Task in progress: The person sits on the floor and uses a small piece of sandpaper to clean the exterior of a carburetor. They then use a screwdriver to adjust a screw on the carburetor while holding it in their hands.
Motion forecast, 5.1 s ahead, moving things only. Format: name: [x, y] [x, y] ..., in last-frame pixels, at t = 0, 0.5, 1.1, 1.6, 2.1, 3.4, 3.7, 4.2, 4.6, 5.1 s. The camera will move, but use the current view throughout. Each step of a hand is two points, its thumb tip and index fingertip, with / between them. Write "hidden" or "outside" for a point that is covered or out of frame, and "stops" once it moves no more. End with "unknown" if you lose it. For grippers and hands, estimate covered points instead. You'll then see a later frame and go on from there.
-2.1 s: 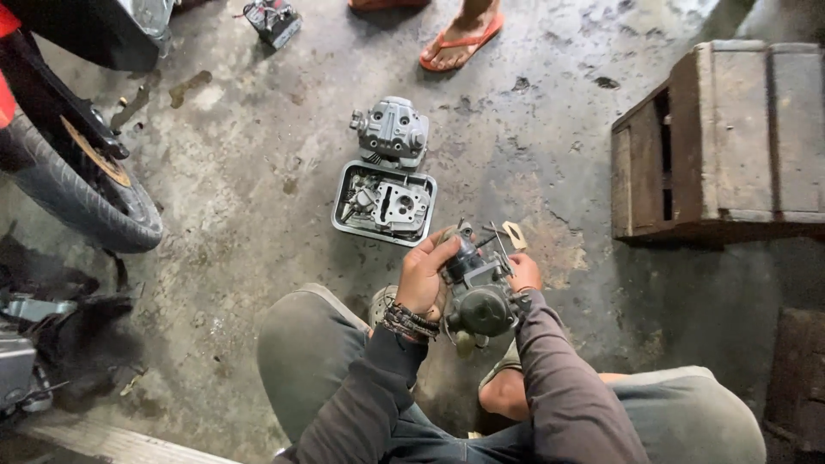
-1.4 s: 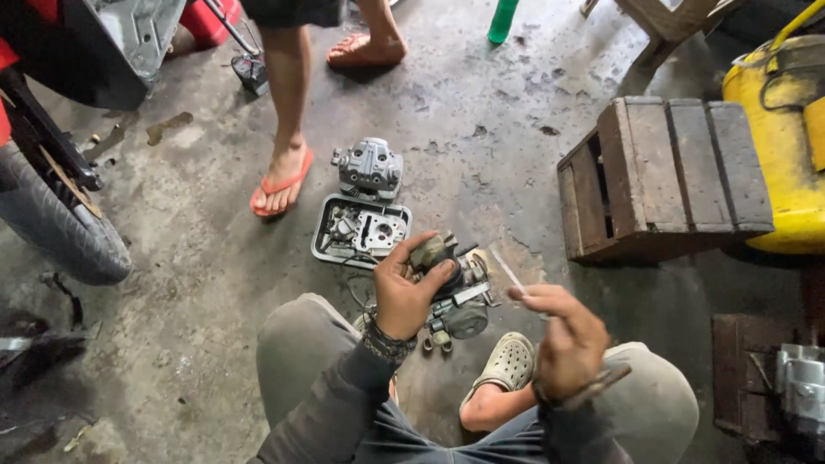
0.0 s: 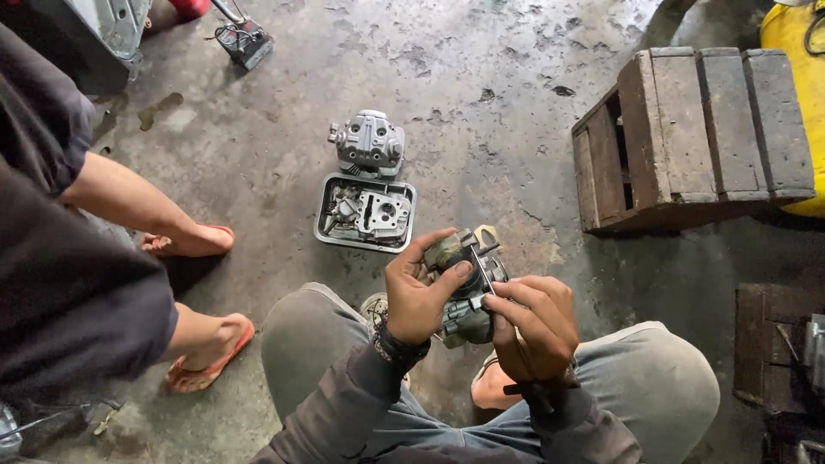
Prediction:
grey metal carburetor with black intake: [464, 290] [468, 291] [498, 404] [472, 449] [467, 427] [647, 337] [669, 345] [680, 361] [670, 364] [670, 361]
T-handle screwdriver: [501, 309] [559, 298] [554, 352] [526, 387] [506, 357] [725, 405] [749, 403] [748, 407] [751, 415] [760, 418]
left hand: [469, 264]/[456, 232] [470, 271]/[458, 238] [495, 366]/[494, 334] [468, 408]/[474, 368] [459, 380]/[460, 349] [742, 443]/[771, 427] [748, 445]/[780, 423] outside/[753, 397] outside/[731, 390] [728, 462]/[724, 439]
right hand: [502, 308]/[489, 302] [563, 304]/[534, 295] [507, 351]/[503, 332] [481, 390]/[478, 378] [462, 360]/[459, 353] [666, 394]/[703, 365] [741, 409]/[724, 357] [722, 408]/[734, 364] [725, 425]/[736, 376] [739, 426]/[743, 377]

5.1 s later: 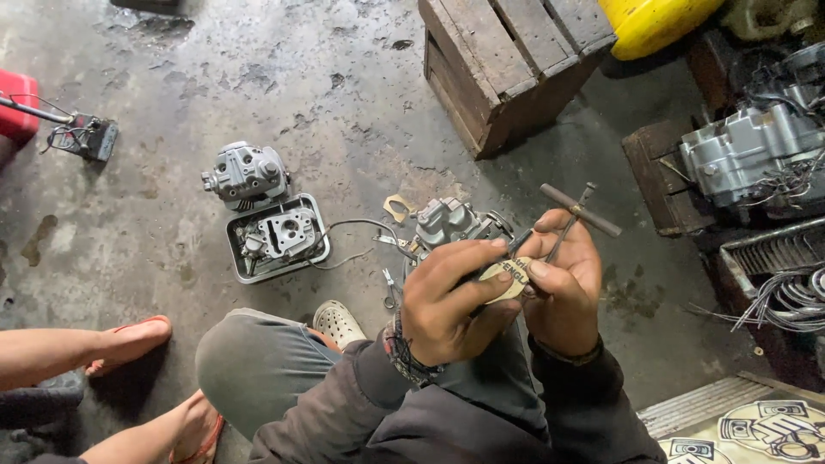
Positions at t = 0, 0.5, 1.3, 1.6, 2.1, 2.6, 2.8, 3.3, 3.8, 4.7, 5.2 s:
grey metal carburetor with black intake: [464, 242] [462, 239] [462, 224] [422, 217] [352, 282] [342, 282] [334, 283] [326, 286] [303, 294] [459, 254] [459, 239]
T-handle screwdriver: [553, 251] [551, 250] [556, 248] [573, 256] [399, 282] [345, 300] [339, 307] [326, 311] [373, 250] [573, 258] [557, 238]
left hand: [519, 300]/[510, 284] [529, 302]/[530, 256] [514, 270]/[518, 233] [421, 203]/[398, 167] [310, 237]/[327, 218] [307, 245]/[318, 234] [302, 247]/[308, 226] [290, 250]/[295, 227] [346, 304]/[320, 286] [521, 342]/[507, 347] [508, 302]/[515, 283]
right hand: [534, 267]/[538, 225] [533, 265]/[539, 226] [572, 231]/[547, 215] [596, 234]/[563, 225] [419, 289]/[410, 293] [347, 314]/[345, 305] [330, 353]/[335, 303] [336, 351]/[327, 299] [354, 298]/[375, 290] [524, 351]/[554, 326] [517, 309]/[547, 293]

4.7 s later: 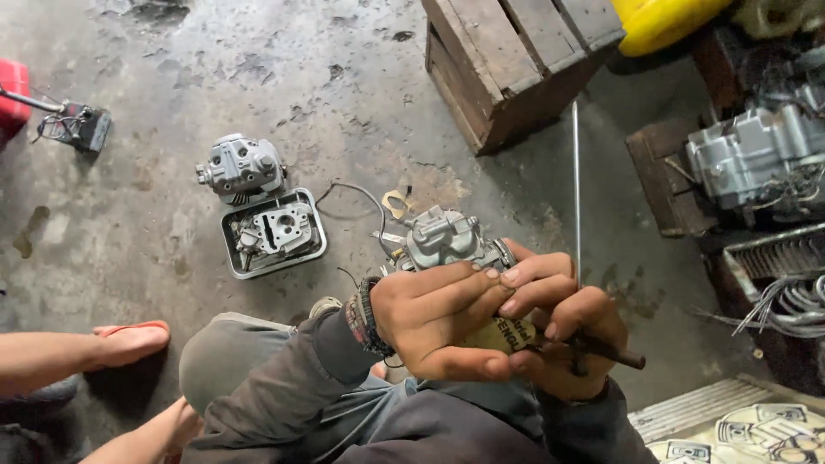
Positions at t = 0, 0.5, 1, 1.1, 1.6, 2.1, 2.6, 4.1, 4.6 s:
grey metal carburetor with black intake: [458, 258] [458, 241] [437, 223] [423, 226] [390, 231] stops
T-handle screwdriver: [577, 264] [561, 242] [557, 216] [538, 219] [425, 268] [423, 262] [418, 263] [422, 271] [423, 271]
left hand: [521, 351]/[507, 360] [508, 308]/[516, 288] [480, 249]/[468, 200] [430, 203]/[413, 166] [359, 188]/[356, 164] [362, 191]/[365, 165] [361, 193]/[362, 167] [368, 197]/[368, 172] [368, 198]/[369, 174]
right hand: [524, 361]/[556, 336] [518, 317]/[549, 299] [523, 242]/[530, 234] [549, 274]/[536, 219] [445, 293]/[423, 278] [436, 280]/[412, 269] [433, 277]/[408, 272] [439, 290]/[420, 290] [437, 287]/[423, 289]

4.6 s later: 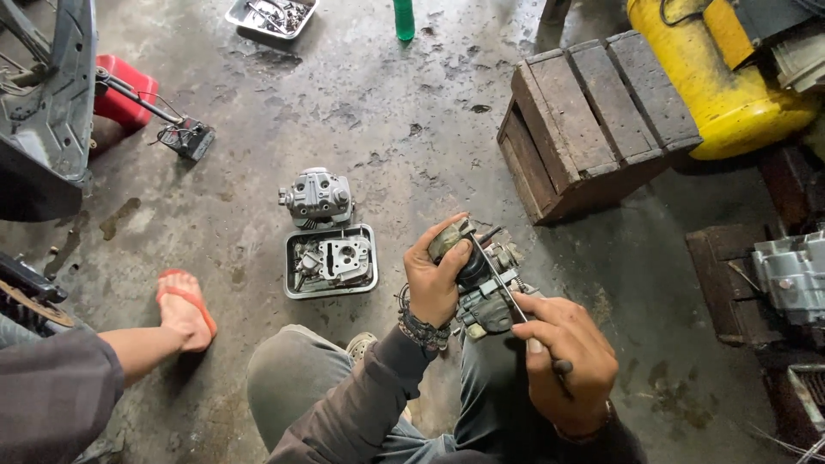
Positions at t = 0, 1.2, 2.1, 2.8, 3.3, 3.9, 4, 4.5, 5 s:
grey metal carburetor with black intake: [481, 278] [480, 276] [441, 232] [543, 154] [582, 212] [418, 278] [411, 281] [418, 293] [445, 295]
T-handle screwdriver: [522, 314] [521, 309] [580, 159] [633, 72] [659, 120] [438, 248] hidden hidden hidden
metal tray of engine parts: [330, 262] [330, 262] [330, 262] [330, 262] [330, 262] [330, 262] [330, 262] [329, 255] [366, 258]
left hand: [467, 240]/[469, 220] [467, 236]/[469, 214] [418, 182]/[419, 167] [529, 106]/[521, 103] [558, 165]/[540, 158] [371, 262]/[374, 262] [359, 274]/[360, 274] [374, 291]/[374, 281] [400, 285]/[398, 283]
right hand: [537, 331]/[517, 332] [534, 328]/[516, 327] [602, 174]/[579, 171] [650, 74]/[635, 75] [665, 116]/[643, 120] [405, 244]/[414, 246] [387, 244]/[392, 248] [382, 247]/[378, 251] [412, 252]/[411, 250]

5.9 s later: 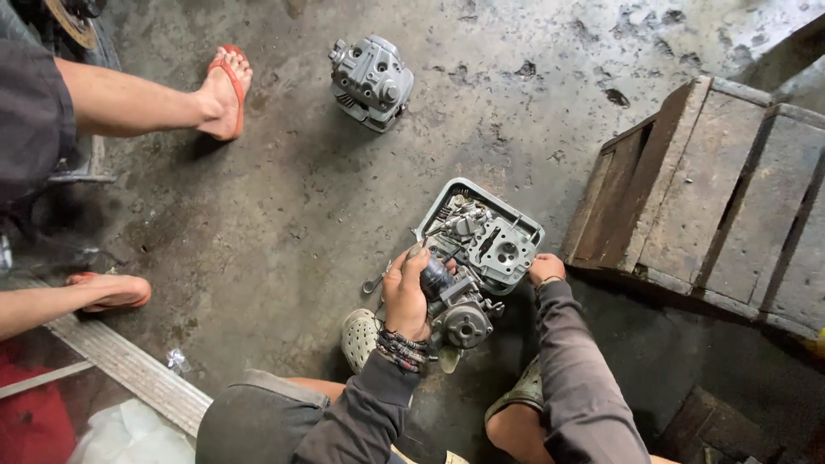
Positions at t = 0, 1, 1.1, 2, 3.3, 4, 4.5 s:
grey metal carburetor with black intake: [452, 300] [398, 221] [397, 222] [390, 222] [456, 209] [608, 341] [709, 407]
T-handle screwdriver: hidden [435, 94] [434, 96] [428, 89] [561, 164] [709, 281] outside
grey engine cylinder head: [370, 81] [372, 76] [371, 76] [376, 77] [497, 147] stops
left hand: [427, 250]/[430, 249] [361, 190]/[377, 197] [361, 192]/[375, 199] [351, 194]/[360, 188] [420, 164]/[435, 166] [608, 276]/[593, 225] [725, 325]/[746, 279]
right hand: [533, 262]/[530, 261] [384, 108]/[403, 79] [384, 109]/[402, 84] [371, 111]/[393, 44] [502, 189]/[526, 153] outside outside

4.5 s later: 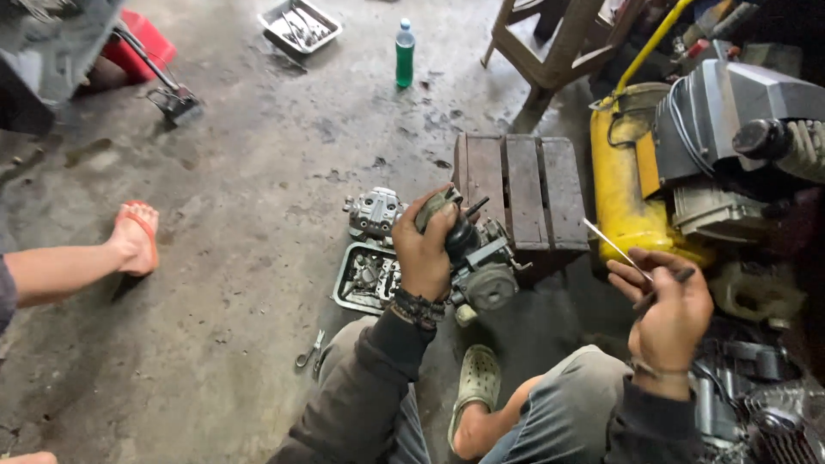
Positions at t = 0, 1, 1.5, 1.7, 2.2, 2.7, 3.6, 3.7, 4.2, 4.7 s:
grey metal carburetor with black intake: [472, 255] [469, 274] [468, 278] [467, 277] [471, 289] [554, 348] [584, 365] [586, 363] [583, 360] [576, 354]
T-handle screwdriver: [641, 269] [499, 305] [503, 312] [497, 315] [595, 328] [645, 419] [649, 446] [650, 445] [646, 434] [647, 426]
left hand: [450, 208]/[453, 188] [453, 230]/[453, 220] [455, 233]/[459, 216] [453, 232]/[456, 217] [475, 282]/[471, 247] [596, 427]/[610, 409] [610, 442]/[626, 415] [612, 441]/[626, 416] [617, 435]/[626, 412] [615, 430]/[628, 395]
right hand: [657, 270]/[652, 257] [502, 339]/[494, 309] [510, 335]/[496, 317] [501, 342]/[490, 321] [583, 355]/[563, 338] [607, 401]/[596, 383] [617, 431]/[610, 406] [618, 429]/[611, 402] [622, 422]/[609, 401] [620, 413]/[611, 395]

